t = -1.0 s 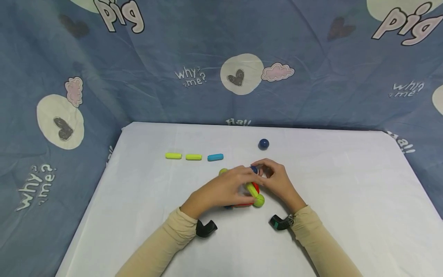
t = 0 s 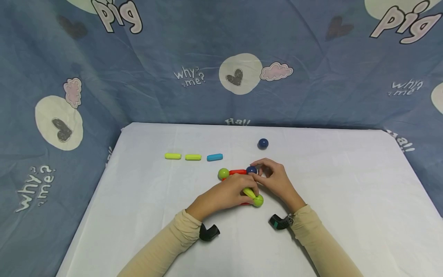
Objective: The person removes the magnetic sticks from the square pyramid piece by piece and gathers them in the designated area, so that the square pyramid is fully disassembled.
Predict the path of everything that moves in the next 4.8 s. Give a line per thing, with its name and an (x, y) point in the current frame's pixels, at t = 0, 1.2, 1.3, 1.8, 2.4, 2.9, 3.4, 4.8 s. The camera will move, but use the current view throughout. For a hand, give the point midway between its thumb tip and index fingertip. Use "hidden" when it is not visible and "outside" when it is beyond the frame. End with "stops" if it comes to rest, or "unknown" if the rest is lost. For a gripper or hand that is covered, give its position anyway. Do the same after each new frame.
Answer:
yellow-green magnetic stick: (249, 193) (246, 187) (246, 184) (211, 158) (158, 153) (155, 155) stops
left hand: (250, 199) (250, 190) (248, 187) (212, 161) (159, 153) (155, 155) (156, 154) (207, 156)

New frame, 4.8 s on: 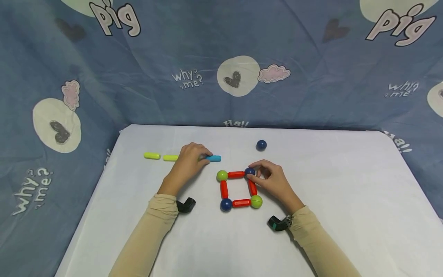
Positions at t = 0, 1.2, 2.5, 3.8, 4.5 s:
green magnetic ball: (222, 176) (244, 182) (248, 180) stops
green magnetic ball: (256, 202) (226, 224) (229, 225) (224, 222) (221, 221)
dark blue magnetic ball: (226, 205) hidden hidden (208, 191) (206, 191)
dark blue magnetic ball: (250, 173) (255, 210) (256, 210) (253, 208) (250, 208)
red magnetic stick: (224, 189) (231, 186) (229, 188) hidden (216, 186)
red magnetic stick: (241, 203) (221, 208) (222, 210) hidden hidden
red magnetic stick: (236, 175) (249, 197) (252, 197) (250, 193) (249, 192)
red magnetic stick: (253, 188) (241, 217) (243, 217) (239, 215) (236, 214)
left hand: (205, 158) (226, 187) (223, 189) (246, 194) (241, 194)

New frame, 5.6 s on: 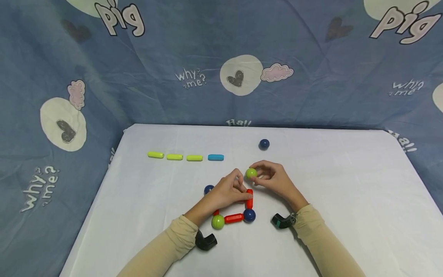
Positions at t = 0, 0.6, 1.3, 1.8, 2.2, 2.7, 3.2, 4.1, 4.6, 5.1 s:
green magnetic ball: (251, 174) (255, 166) (276, 150) stops
green magnetic ball: (218, 222) (218, 222) (218, 222) (218, 222) (218, 222) (218, 222) (218, 222) (218, 222) (219, 223) (226, 209)
dark blue magnetic ball: (209, 190) (209, 190) (209, 190) (209, 190) (209, 190) (209, 190) (209, 190) hidden hidden (237, 179)
dark blue magnetic ball: (249, 215) (249, 215) (249, 215) (249, 215) (249, 215) (249, 215) (249, 215) (249, 215) (249, 214) (255, 223)
red magnetic stick: hidden hidden hidden hidden hidden hidden hidden hidden (223, 186) (229, 172)
red magnetic stick: (217, 212) (217, 212) (217, 212) (217, 212) (217, 212) (217, 212) (217, 212) (217, 212) (214, 208) (230, 193)
red magnetic stick: (249, 199) (250, 199) (249, 199) (250, 199) (249, 199) (250, 199) (250, 199) (249, 197) (248, 197) (264, 209)
left hand: (241, 189) (244, 189) (244, 190) (244, 190) (245, 190) (244, 191) (245, 191) (236, 187) (217, 187) (226, 176)
right hand: (244, 174) (250, 166) (270, 148) (269, 149) (269, 149) (269, 149) (268, 149) (269, 149) stops

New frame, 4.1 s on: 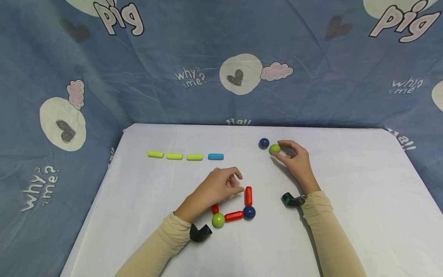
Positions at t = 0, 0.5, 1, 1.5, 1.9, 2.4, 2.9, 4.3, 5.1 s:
green magnetic ball: (218, 220) (219, 222) (226, 208) stops
dark blue magnetic ball: (249, 212) (249, 212) (255, 222) stops
red magnetic stick: hidden (223, 185) (229, 171) (225, 172) (226, 172) (226, 174) (226, 177) (215, 176) (170, 166)
red magnetic stick: (215, 208) (214, 207) (230, 192) stops
red magnetic stick: (248, 196) (248, 196) (264, 208) stops
left hand: (236, 186) (217, 186) (226, 175) (218, 172) (218, 172) (220, 175) (222, 178) (211, 178) (167, 167)
right hand: (269, 148) (269, 148) (272, 147) (251, 161) (235, 176) stops

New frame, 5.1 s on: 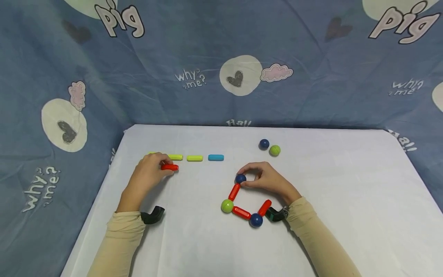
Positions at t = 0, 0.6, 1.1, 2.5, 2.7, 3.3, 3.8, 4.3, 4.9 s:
dark blue magnetic ball: (240, 179) (240, 179) (240, 179) (240, 179) (240, 179) (242, 175) (248, 167) (262, 158) (262, 157)
red magnetic stick: (170, 167) (155, 167) stops
left hand: (167, 168) (152, 169) (152, 168) (227, 196) stops
right hand: (234, 179) (233, 180) (233, 179) (233, 180) (233, 180) (235, 177) (241, 168) (255, 159) (254, 158)

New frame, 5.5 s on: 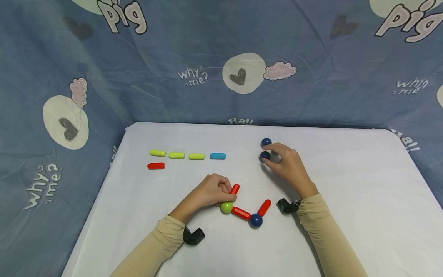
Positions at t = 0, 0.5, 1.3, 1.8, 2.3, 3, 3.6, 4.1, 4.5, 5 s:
green magnetic ball: (226, 207) (222, 203) (235, 183) stops
dark blue magnetic ball: (256, 220) (241, 226) (234, 215) (235, 215) (237, 216) stops
red magnetic stick: (234, 191) (234, 188) (223, 180) (223, 184) (223, 185) (207, 179) (181, 166) (178, 165) stops
red magnetic stick: (264, 208) (256, 218) (221, 217) (219, 219) (222, 220) stops
red magnetic stick: (241, 213) (231, 212) (234, 198) (236, 199) stops
left hand: (226, 196) (226, 192) (222, 182) (221, 185) (223, 186) (205, 181) (179, 167) (175, 166) (174, 165) (179, 164)
right hand: (256, 155) (245, 163) (229, 182) stops

